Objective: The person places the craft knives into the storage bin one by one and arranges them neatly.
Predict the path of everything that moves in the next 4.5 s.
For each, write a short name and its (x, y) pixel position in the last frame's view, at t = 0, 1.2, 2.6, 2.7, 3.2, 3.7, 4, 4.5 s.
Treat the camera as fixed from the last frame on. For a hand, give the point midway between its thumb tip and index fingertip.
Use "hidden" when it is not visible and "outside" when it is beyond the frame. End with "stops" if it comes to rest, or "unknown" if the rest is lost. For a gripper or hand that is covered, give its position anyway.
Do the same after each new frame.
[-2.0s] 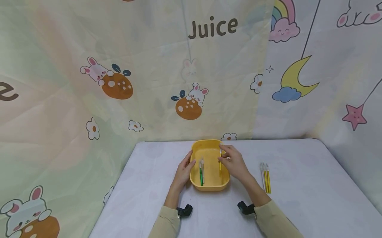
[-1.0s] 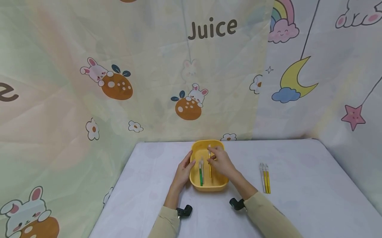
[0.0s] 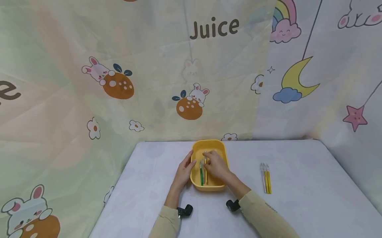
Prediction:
right hand: (204, 161) (203, 167) (206, 153) (207, 152) (214, 151) (222, 149) (226, 149) (232, 150)

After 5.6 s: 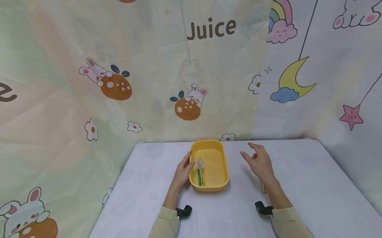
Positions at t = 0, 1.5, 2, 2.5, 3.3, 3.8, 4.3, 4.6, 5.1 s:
silver craft knife: (261, 177) (261, 177) (261, 177) (261, 177) (256, 178) (254, 178) (253, 178) (251, 176) (249, 174)
right hand: (247, 149) (256, 153) (258, 158) (258, 160) (253, 166) (250, 168) (247, 169) (247, 167) (246, 163)

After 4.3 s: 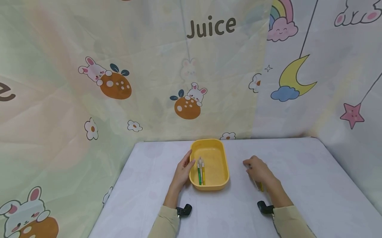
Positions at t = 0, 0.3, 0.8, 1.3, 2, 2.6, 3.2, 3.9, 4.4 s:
silver craft knife: (253, 177) (251, 175) (249, 173) (246, 171) (242, 168) (239, 165) (232, 161) (219, 161) (213, 161)
right hand: (247, 168) (247, 165) (246, 162) (244, 159) (242, 153) (239, 151) (232, 149) (217, 151) (211, 151)

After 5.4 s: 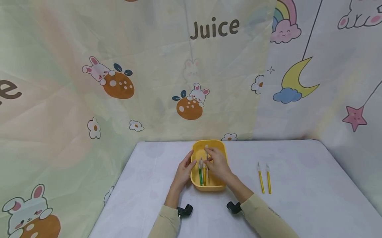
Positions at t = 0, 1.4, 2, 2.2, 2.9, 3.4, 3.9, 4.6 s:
right hand: (205, 156) (205, 159) (205, 161) (205, 163) stops

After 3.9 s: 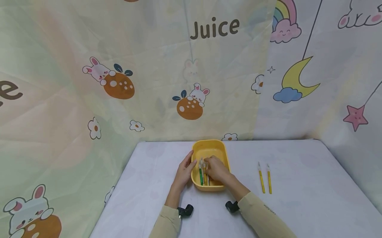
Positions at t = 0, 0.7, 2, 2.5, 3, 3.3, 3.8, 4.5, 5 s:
right hand: (205, 167) (205, 166) (211, 153) (219, 153) (227, 153) (232, 152) (234, 153) (240, 152) (244, 152)

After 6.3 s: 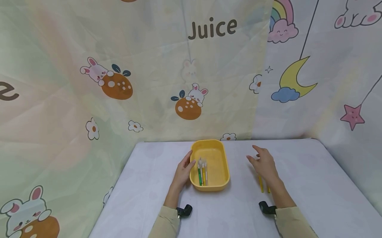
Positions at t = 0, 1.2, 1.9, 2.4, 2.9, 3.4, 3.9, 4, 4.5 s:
gold craft knife: (260, 178) (260, 178) (255, 178) (257, 177) (253, 179) (251, 177) (249, 174) stops
right hand: (253, 151) (251, 159) (252, 165) (250, 167) (247, 168) (248, 165) (246, 160) (246, 158) (245, 155)

